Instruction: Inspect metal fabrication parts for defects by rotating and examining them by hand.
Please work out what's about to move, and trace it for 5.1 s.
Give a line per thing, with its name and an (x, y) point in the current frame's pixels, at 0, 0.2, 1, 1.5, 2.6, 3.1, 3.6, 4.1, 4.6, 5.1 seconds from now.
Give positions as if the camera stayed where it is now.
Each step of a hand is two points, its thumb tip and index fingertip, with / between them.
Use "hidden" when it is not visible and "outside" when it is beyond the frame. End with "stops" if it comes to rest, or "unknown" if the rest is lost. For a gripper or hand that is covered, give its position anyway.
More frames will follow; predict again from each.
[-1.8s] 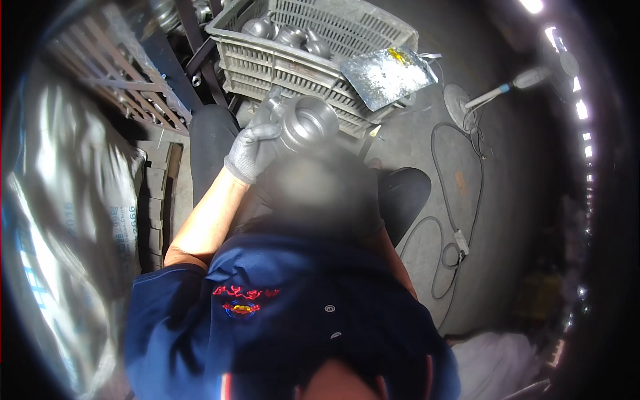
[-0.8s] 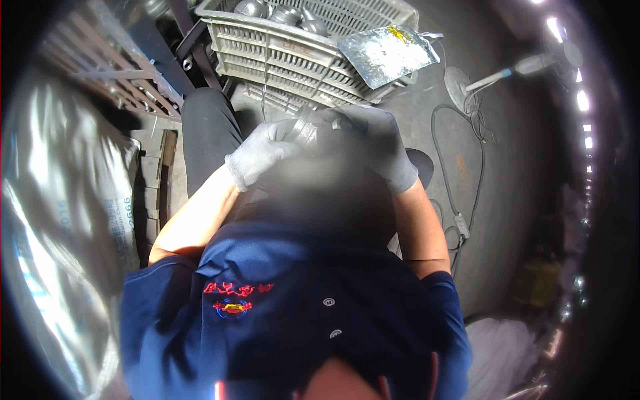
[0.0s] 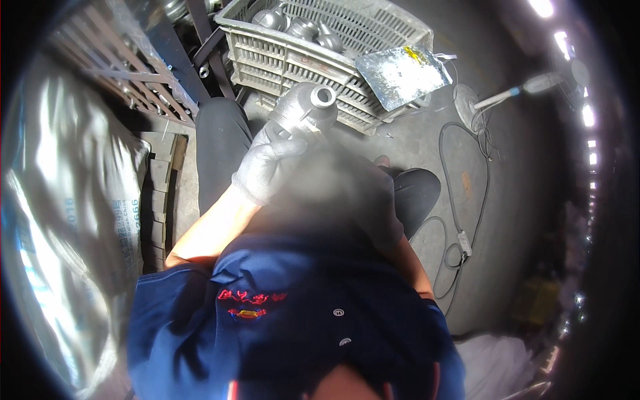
left hand: (301, 145)/(307, 104) (302, 147)/(306, 110) (293, 139)/(305, 102) (298, 142)/(306, 101) (299, 146)/(308, 127) (300, 148)/(307, 121) (296, 146)/(299, 123) (300, 141)/(307, 105) (296, 142)/(303, 115) (300, 139)/(297, 133)
right hand: (345, 174)/(337, 144) (342, 174)/(332, 147) (351, 171)/(340, 151) (354, 167)/(345, 147) (344, 166)/(335, 149) (347, 167)/(337, 152) (346, 171)/(338, 151) (349, 165)/(342, 145) (347, 158)/(339, 138) (339, 169)/(328, 148)

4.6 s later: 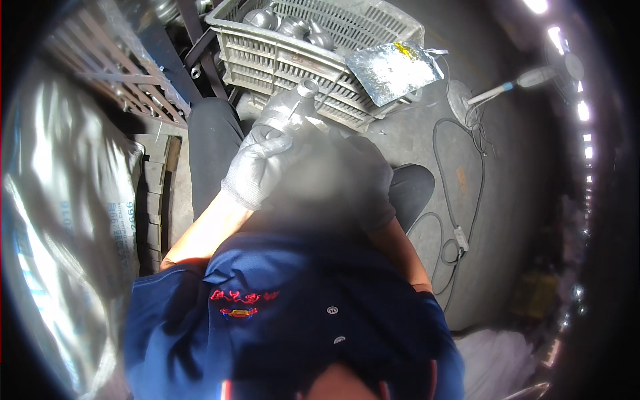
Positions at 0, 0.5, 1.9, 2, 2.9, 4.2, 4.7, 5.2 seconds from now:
silver cast metal valve body: (290, 113) (292, 115) (312, 126) (312, 127) (311, 126) (319, 133) (320, 134) (313, 140)
slim hand tool with pale pointed tip: (326, 132) (315, 146) hidden hidden (335, 138) hidden (373, 124) (375, 137)
left hand: (286, 139)/(294, 112) (290, 136)/(287, 130) (290, 144)/(310, 118) (291, 145)/(311, 118) (291, 145)/(307, 118) (300, 151)/(323, 119) (298, 149)/(326, 116) (301, 143)/(307, 131)
right hand: (339, 154)/(330, 135) (331, 165)/(319, 145) (359, 158)/(341, 134) (360, 158)/(343, 135) (356, 160)/(345, 143) (334, 145)/(353, 114) (337, 144)/(336, 117) (346, 151)/(341, 137)

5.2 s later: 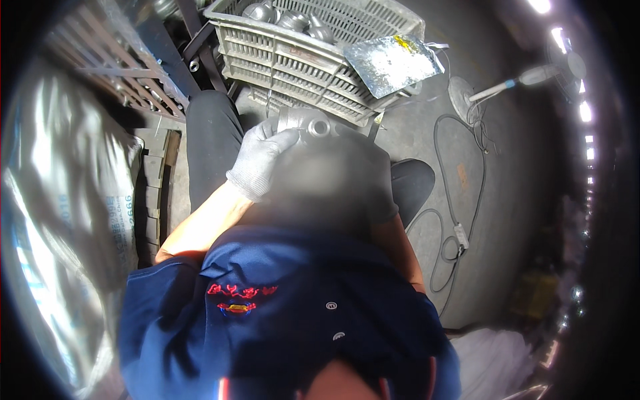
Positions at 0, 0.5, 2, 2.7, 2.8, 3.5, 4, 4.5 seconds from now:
silver cast metal valve body: (310, 132) (311, 137) (343, 137) (342, 143) (338, 144) (312, 132) (313, 136) (302, 133)
slim hand tool with pale pointed tip: (374, 130) hidden (394, 132) (399, 132) (409, 133) (397, 129) (387, 131) (382, 132)
left hand: (298, 134)/(304, 123) (313, 146)/(313, 135) (322, 173)/(334, 133) (309, 158)/(325, 137) (302, 152)/(307, 143) (277, 124)/(286, 116) (282, 116)/(290, 120) (268, 105)/(280, 119)
right hand: (344, 143)/(339, 129) (319, 157)/(328, 118) (350, 138)/(353, 128) (352, 139)/(351, 129) (361, 137)/(360, 129) (358, 132)/(354, 119) (357, 133)/(348, 130) (352, 140)/(345, 130)

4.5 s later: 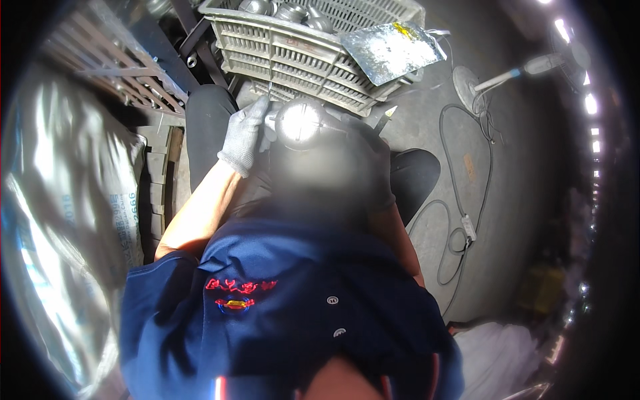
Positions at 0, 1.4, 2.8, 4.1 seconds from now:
slim hand tool with pale pointed tip: (383, 121) (332, 157) (445, 78) hidden
right hand: (353, 129)/(345, 120) (331, 173)/(329, 154) (443, 87)/(439, 72) (405, 143)/(388, 136)

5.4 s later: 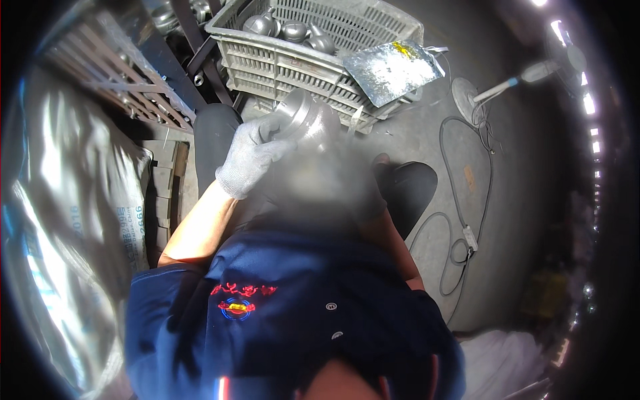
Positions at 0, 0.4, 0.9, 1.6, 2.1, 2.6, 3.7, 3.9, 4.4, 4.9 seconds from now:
silver cast metal valve body: (309, 122) (306, 129) (307, 135) (313, 141) (320, 148) (301, 105) (311, 118) (314, 127) (286, 135) (278, 142)
slim hand tool with pale pointed tip: (353, 123) (358, 128) (376, 133) (403, 117) (407, 119) hidden (400, 133) (392, 124) (366, 142) (347, 149)
left hand: (292, 148)/(298, 127) (288, 160)/(303, 126) (286, 156)/(300, 125) (265, 105)/(281, 102) (283, 109)/(327, 115) (262, 99)/(286, 84) (272, 105)/(289, 99) (276, 115)/(292, 112) (252, 103)/(263, 103) (252, 95)/(266, 99)
right hand: (338, 143)/(320, 152) (334, 145)/(326, 152) (338, 149)/(338, 139) (350, 138)/(344, 118) (367, 131)/(362, 112) (323, 167)/(307, 169) (361, 131)/(354, 120) (358, 125)/(351, 117) (335, 157)/(325, 149) (345, 171)/(331, 137)

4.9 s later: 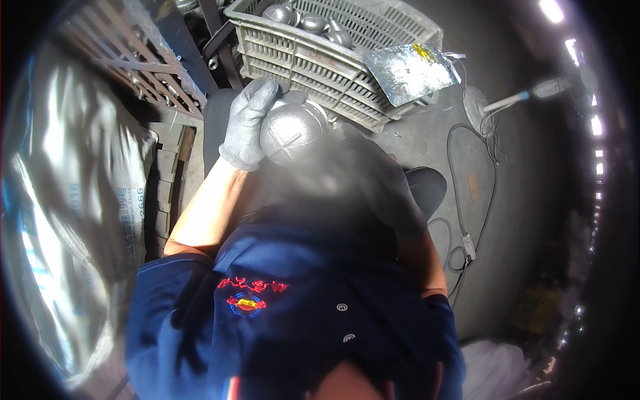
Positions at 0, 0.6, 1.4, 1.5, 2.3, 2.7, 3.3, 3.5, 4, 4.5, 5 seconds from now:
silver cast metal valve body: (294, 132) (291, 136) (292, 140) (293, 140) (294, 140) (293, 140) (306, 144) (308, 144) (312, 144) (308, 142) (331, 129)
slim hand tool with pale pointed tip: (361, 145) (331, 153) (330, 156) (331, 154) (334, 152) (334, 153) (335, 124) (346, 123) (344, 123) (362, 122) (415, 124)
left hand: (271, 81)/(284, 87) (277, 85)/(289, 87) (280, 89)/(291, 93) (280, 89)/(291, 93) (288, 91)/(294, 91) (287, 90)/(293, 90) (292, 96)/(300, 96) (290, 99)/(296, 100) (296, 103)/(300, 102) (288, 102)/(294, 102) (287, 103)/(302, 110)
right hand: (359, 168)/(348, 132) (355, 168)/(346, 150) (359, 169)/(348, 153) (357, 169)/(348, 153) (362, 169)/(352, 151) (361, 171)/(351, 153) (317, 162)/(332, 120) (325, 161)/(322, 121) (330, 152)/(325, 120) (339, 140)/(334, 118) (380, 126)/(372, 115)

